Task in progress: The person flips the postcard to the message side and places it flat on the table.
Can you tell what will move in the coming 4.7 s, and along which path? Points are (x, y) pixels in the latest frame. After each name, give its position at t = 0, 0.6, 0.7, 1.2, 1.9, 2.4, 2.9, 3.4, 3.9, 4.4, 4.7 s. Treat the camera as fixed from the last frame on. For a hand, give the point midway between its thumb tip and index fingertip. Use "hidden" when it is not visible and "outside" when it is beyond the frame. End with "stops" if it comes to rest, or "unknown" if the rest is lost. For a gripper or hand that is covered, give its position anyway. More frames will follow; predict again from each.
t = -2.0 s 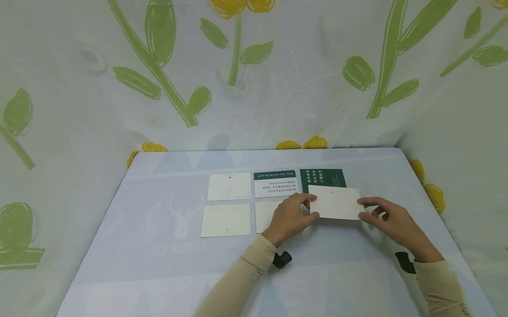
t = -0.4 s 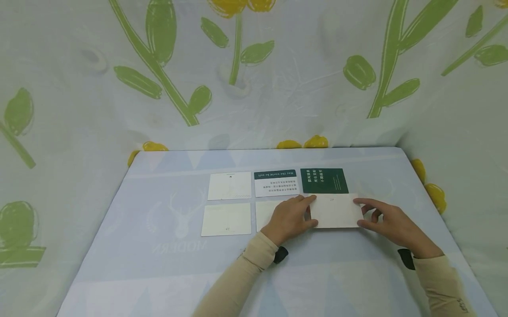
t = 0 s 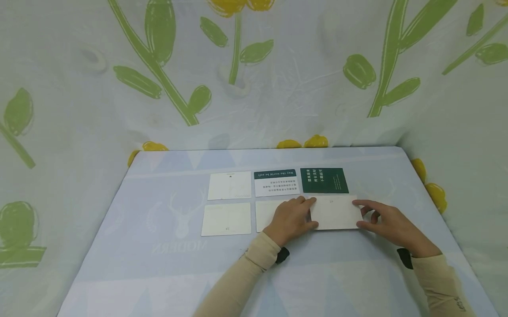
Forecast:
left hand: (316, 212) (315, 215) (315, 215) (314, 216) (314, 215) (312, 205) (305, 181) stops
right hand: (355, 216) (354, 218) (354, 219) (353, 222) (356, 218) (358, 210) (362, 204) (363, 201) (352, 185) (340, 178) (338, 180)

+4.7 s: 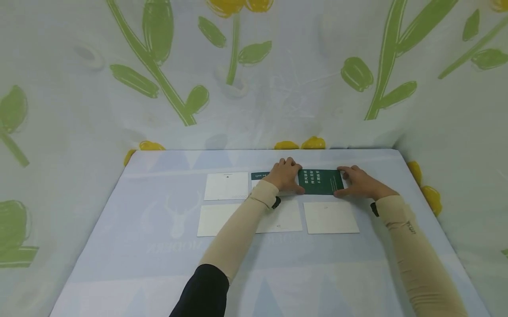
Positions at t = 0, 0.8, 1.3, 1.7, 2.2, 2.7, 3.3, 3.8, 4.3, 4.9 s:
dark green postcard with white back: (321, 181) (322, 181) (323, 181) (328, 177) (329, 173) (326, 175) stops
left hand: (302, 180) (303, 179) (304, 179) (309, 171) (307, 173) (303, 175) (303, 179) (303, 178) (303, 178) (308, 179)
right hand: (335, 182) (337, 181) (338, 181) (344, 175) (350, 165) (347, 171) (347, 175) stops

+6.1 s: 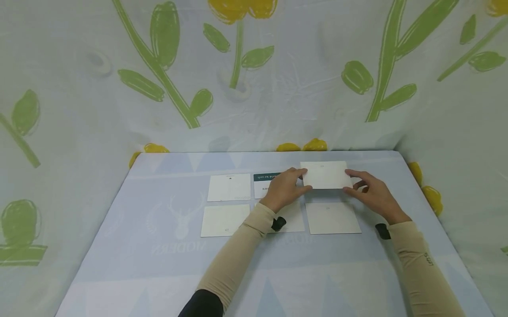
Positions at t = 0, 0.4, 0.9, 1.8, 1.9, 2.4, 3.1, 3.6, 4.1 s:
left hand: (308, 181) (308, 183) (309, 187) (307, 190) (308, 190) (307, 192) (308, 188) (289, 180) (269, 181)

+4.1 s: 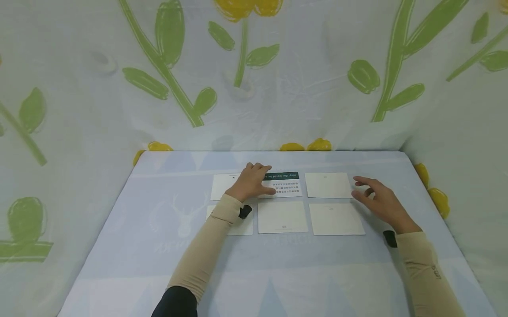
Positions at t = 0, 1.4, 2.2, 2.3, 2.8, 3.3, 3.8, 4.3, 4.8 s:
left hand: (272, 180) (264, 185) (264, 185) (264, 185) (264, 185) (264, 184) (264, 183) (262, 175) (261, 168)
right hand: (353, 187) (310, 184) (291, 182) (290, 183) (290, 183) (289, 183) (291, 182) (292, 177) (299, 172)

